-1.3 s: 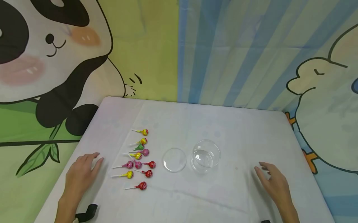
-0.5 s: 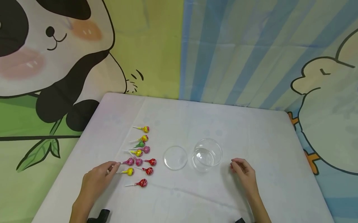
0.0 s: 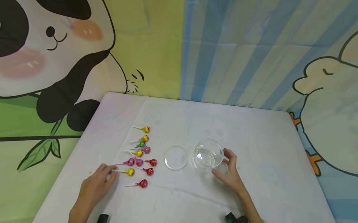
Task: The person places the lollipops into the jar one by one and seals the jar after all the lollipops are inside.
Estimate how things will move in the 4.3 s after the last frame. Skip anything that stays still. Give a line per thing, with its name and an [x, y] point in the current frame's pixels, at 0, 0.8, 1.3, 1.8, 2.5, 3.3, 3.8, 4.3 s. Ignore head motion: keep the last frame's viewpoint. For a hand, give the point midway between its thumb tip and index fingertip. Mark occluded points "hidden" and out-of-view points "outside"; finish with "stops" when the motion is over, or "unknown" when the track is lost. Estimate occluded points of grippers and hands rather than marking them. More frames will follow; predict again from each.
yellow lollipop: [129, 172] [130, 172] [127, 168] [154, 156] [193, 148] [208, 149] [206, 151] [202, 155]
left hand: [114, 173] [114, 175] [112, 169] [137, 157] [179, 149] [199, 147] [203, 147] [201, 152]

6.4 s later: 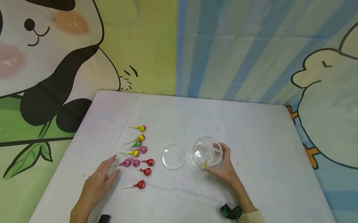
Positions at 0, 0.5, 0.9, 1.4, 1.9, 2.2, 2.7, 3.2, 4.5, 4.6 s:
pink lollipop: [125, 163] [125, 163] [125, 163] [126, 165] [140, 158] [168, 155] [194, 149] [204, 153] [208, 162] [208, 162]
left hand: [117, 166] [114, 168] [114, 169] [115, 171] [131, 161] [159, 157] [182, 150] [194, 150] [208, 162] [208, 162]

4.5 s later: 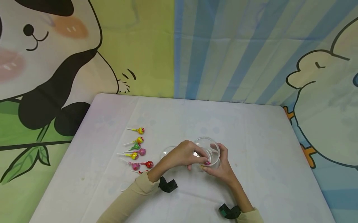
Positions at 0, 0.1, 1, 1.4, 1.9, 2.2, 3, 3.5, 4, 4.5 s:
yellow lollipop with red label: [133, 155] [133, 155] [133, 155] [133, 155] [133, 155] [132, 156] [127, 152] [126, 144] [151, 143] [173, 149]
left hand: [207, 163] [207, 163] [200, 149] [151, 147] [115, 158] [115, 161] [111, 152] [108, 146] [133, 143] [157, 146]

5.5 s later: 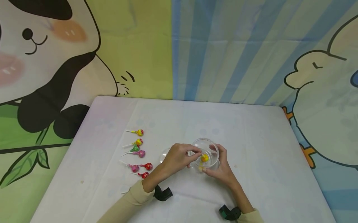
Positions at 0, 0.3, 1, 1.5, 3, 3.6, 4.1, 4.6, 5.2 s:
pink lollipop: [133, 168] [133, 168] [133, 168] [133, 168] [133, 168] [131, 168] [130, 168] [143, 158] [171, 148]
left hand: [200, 155] [202, 155] [202, 162] [204, 159] [116, 160] [117, 169] [115, 168] [125, 158] [154, 146]

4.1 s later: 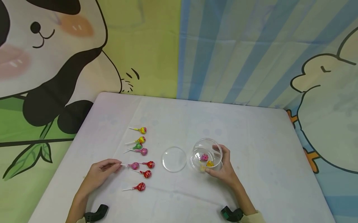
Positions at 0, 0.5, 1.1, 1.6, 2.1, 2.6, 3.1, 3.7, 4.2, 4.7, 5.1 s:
pink lollipop: [133, 166] [147, 156] [175, 147] [194, 149] [204, 155] [208, 161] [208, 164] stops
left hand: [118, 165] [129, 156] [158, 145] [180, 142] [201, 150] [206, 157] [207, 159] [199, 148] [163, 148] [133, 167] [125, 190]

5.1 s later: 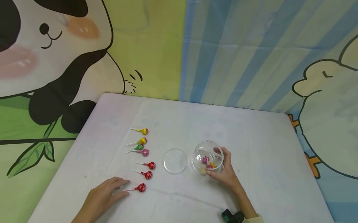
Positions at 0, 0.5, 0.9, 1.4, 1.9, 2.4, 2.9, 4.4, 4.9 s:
red lollipop: [139, 188] [139, 188] [139, 188] [142, 188] [143, 186] [164, 180] [193, 165] [205, 159] [197, 157]
left hand: [126, 191] [125, 194] [125, 195] [127, 193] [132, 188] [150, 178] [180, 163] [203, 155] [175, 151]

